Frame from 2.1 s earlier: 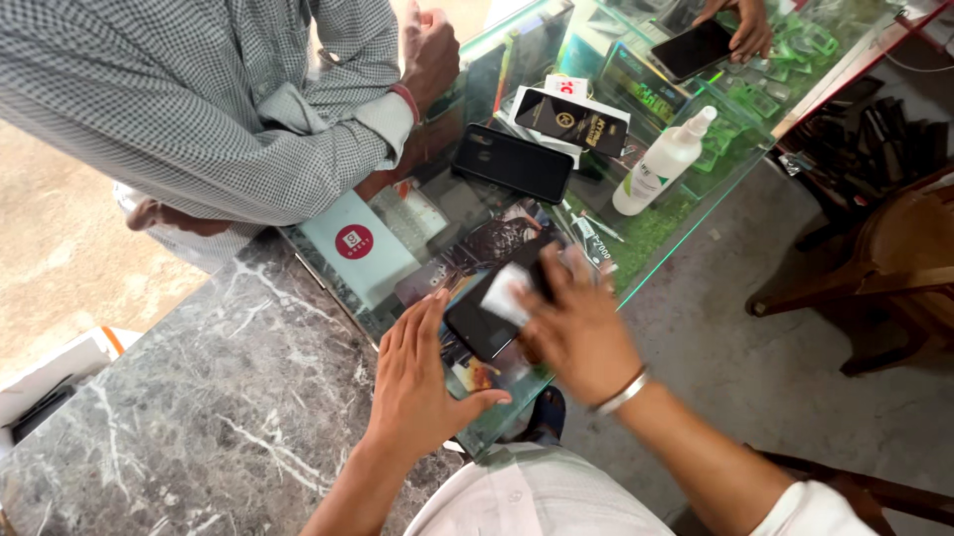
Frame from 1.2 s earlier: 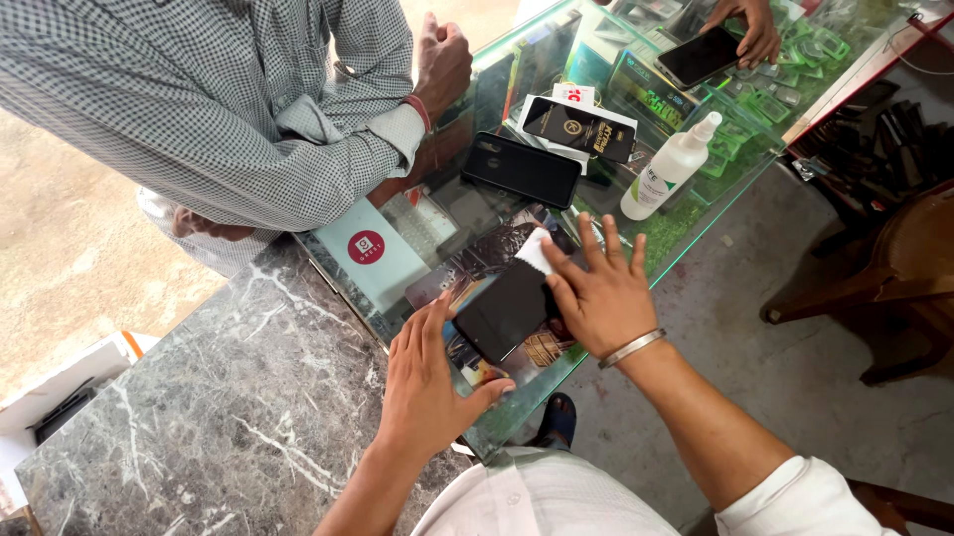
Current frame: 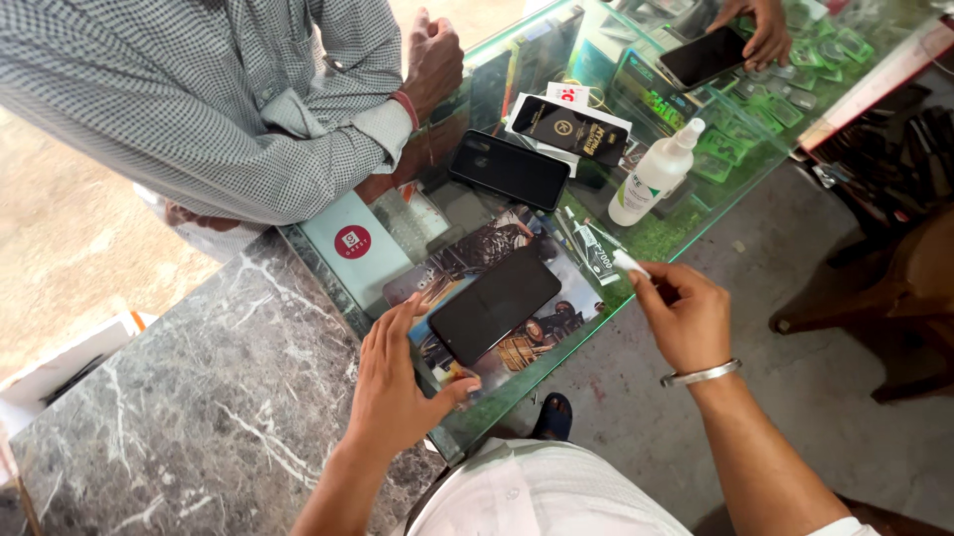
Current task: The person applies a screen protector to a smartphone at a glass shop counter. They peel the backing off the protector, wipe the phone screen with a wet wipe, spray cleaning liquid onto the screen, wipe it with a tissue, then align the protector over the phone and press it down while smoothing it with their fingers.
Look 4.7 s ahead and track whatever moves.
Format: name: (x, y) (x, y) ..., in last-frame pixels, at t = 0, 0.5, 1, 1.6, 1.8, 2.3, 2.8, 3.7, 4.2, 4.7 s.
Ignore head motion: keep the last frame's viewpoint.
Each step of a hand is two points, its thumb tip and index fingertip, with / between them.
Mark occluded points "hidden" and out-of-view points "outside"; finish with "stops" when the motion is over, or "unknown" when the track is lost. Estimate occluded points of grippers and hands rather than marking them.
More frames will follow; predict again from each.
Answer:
black backing sheet with gold print: (569, 131) (569, 131) (569, 131) (557, 117) (559, 116) (661, 51) (683, 263) (574, 257) (472, 379) (681, 486)
left hand: (475, 386)/(411, 295) (437, 316)/(413, 275) (531, 292)/(520, 265) (488, 403)/(471, 388) (506, 395)/(491, 376) (528, 407)/(514, 387) (443, 367)/(431, 339) (447, 375)/(426, 336) (427, 383)/(394, 360) (424, 388)/(411, 363)
right hand: (633, 275)/(641, 261) (650, 242)/(652, 241) (648, 144)/(648, 118) (571, 152)/(574, 101) (571, 150)/(580, 101) (676, 56)/(668, 43) (695, 262)/(701, 241) (583, 255)/(591, 240) (492, 378)/(496, 352) (703, 522)/(707, 509)

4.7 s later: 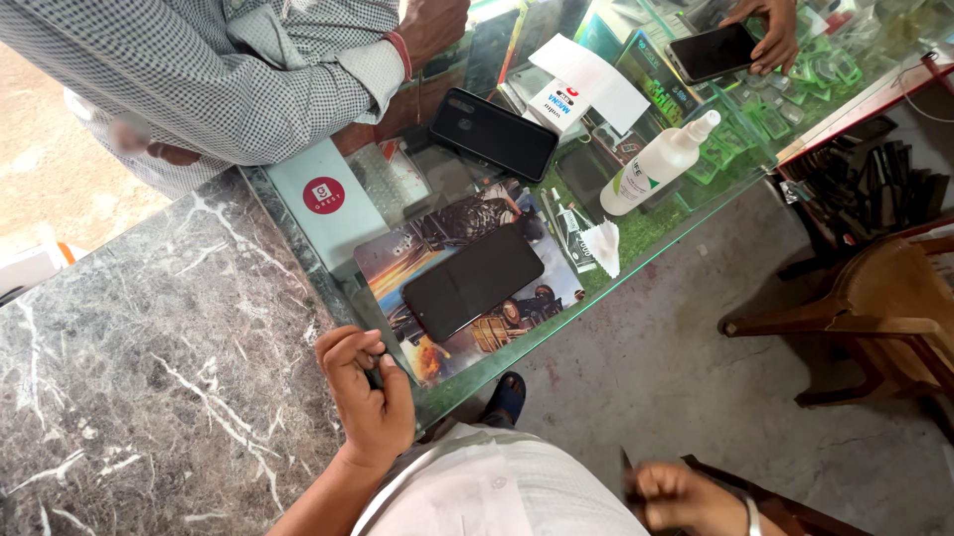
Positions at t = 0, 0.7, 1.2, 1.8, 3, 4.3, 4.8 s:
black backing sheet with gold print: (629, 479) (586, 246) (493, 289) (420, 395) (552, 342) (308, 519) (121, 511)
clear glass screen protector: hidden hidden hidden hidden (555, 338) (508, 357) (475, 263)
left hand: (383, 362)/(372, 336) (390, 356)/(393, 336) (390, 355)/(392, 332) (352, 458)/(352, 446) (506, 384)/(476, 356) outside (377, 373)/(290, 333)
right hand: (644, 515)/(649, 503) (603, 241)/(606, 235) (499, 280)/(515, 272) (439, 393)/(452, 370) (593, 362)/(560, 281) (559, 373)/(515, 285) (530, 277)/(493, 186)

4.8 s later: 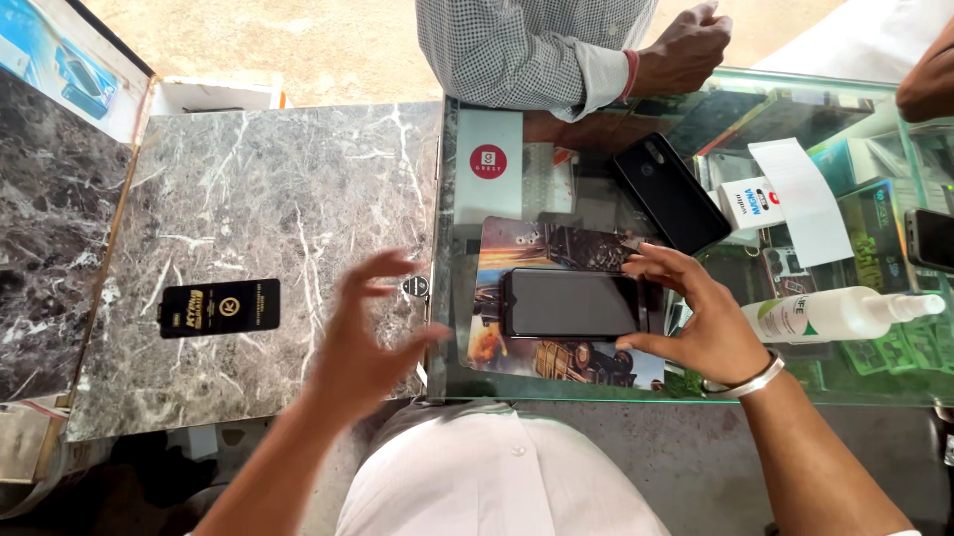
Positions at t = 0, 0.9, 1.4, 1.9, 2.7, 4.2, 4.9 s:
left hand: (442, 336)/(402, 259) (513, 348)/(498, 239) (513, 344)/(495, 240) (514, 345)/(499, 241) (516, 347)/(498, 242) (511, 348)/(504, 251) (514, 348)/(505, 241)
right hand: (623, 347)/(644, 246) (618, 353)/(639, 256) (615, 355)/(633, 260) (615, 356)/(633, 263) (616, 358)/(632, 266) (655, 328)/(695, 249) (584, 383)/(597, 391)

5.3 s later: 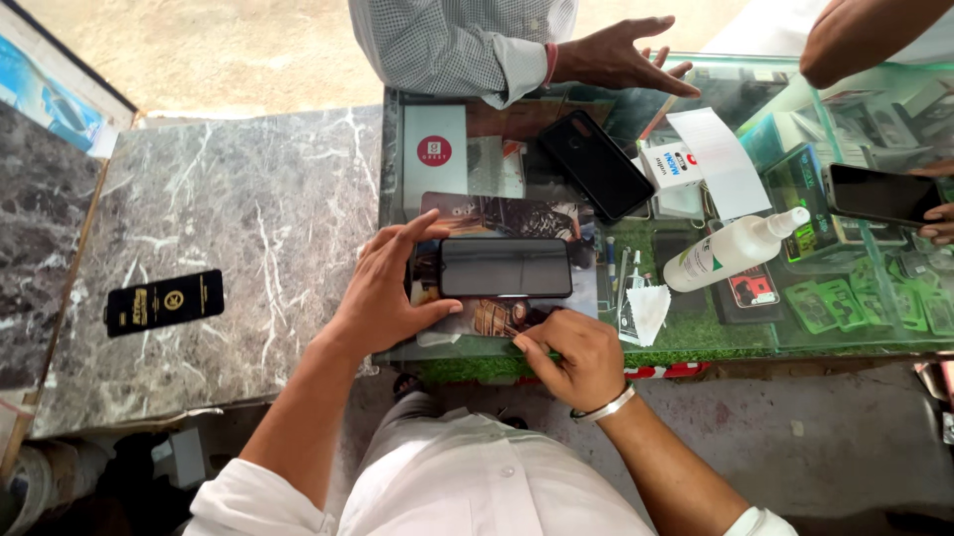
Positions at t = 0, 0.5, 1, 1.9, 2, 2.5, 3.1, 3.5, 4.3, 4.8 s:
left hand: (455, 309)/(432, 209) (442, 309)/(440, 223) (443, 312)/(444, 232) (443, 312)/(441, 236) (443, 313)/(441, 237) stops
right hand: (520, 339)/(532, 340) (478, 324)/(464, 304) (462, 321)/(454, 300) (474, 329)/(471, 309) (469, 326)/(465, 308) (466, 323)/(463, 305) (594, 261)/(586, 250) (622, 277)/(609, 265) (593, 294)/(596, 282) (598, 298)/(606, 285)

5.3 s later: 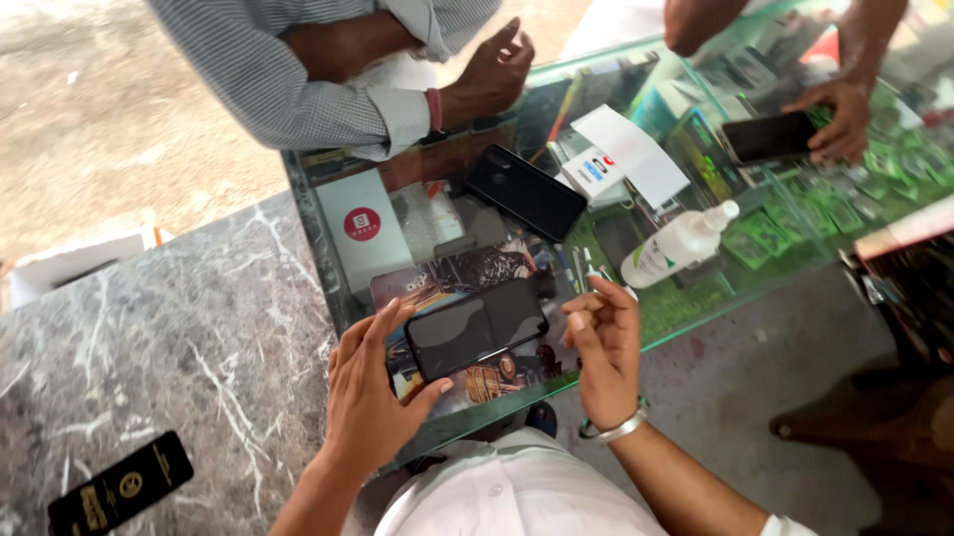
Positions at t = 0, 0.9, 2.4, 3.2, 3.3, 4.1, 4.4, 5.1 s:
right hand: (575, 322)/(593, 282) (560, 311)/(552, 278) (519, 315)/(504, 282) (467, 366)/(435, 346) (452, 374)/(418, 349) (488, 319)/(460, 310) (474, 323)/(435, 313) (442, 321)/(401, 302)

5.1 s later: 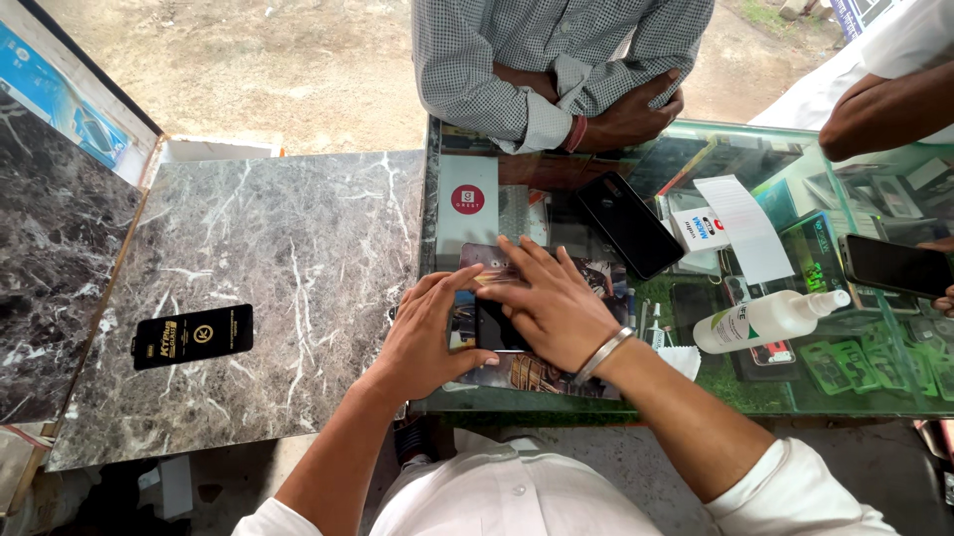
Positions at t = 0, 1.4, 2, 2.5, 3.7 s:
black smartphone: (514, 326) (514, 326) (514, 326) (535, 309) (531, 300)
clear glass screen protector: (514, 326) (514, 326) (514, 326) (535, 309) (531, 300)
left hand: (492, 365)/(479, 265) (488, 365)/(476, 293) (487, 357)/(472, 282) (509, 318)/(510, 275) (465, 304)/(467, 255)
right hand: (513, 312)/(484, 280) (492, 311)/(491, 297) (533, 314)/(520, 295) (552, 326)/(561, 262) (583, 270)/(574, 264)

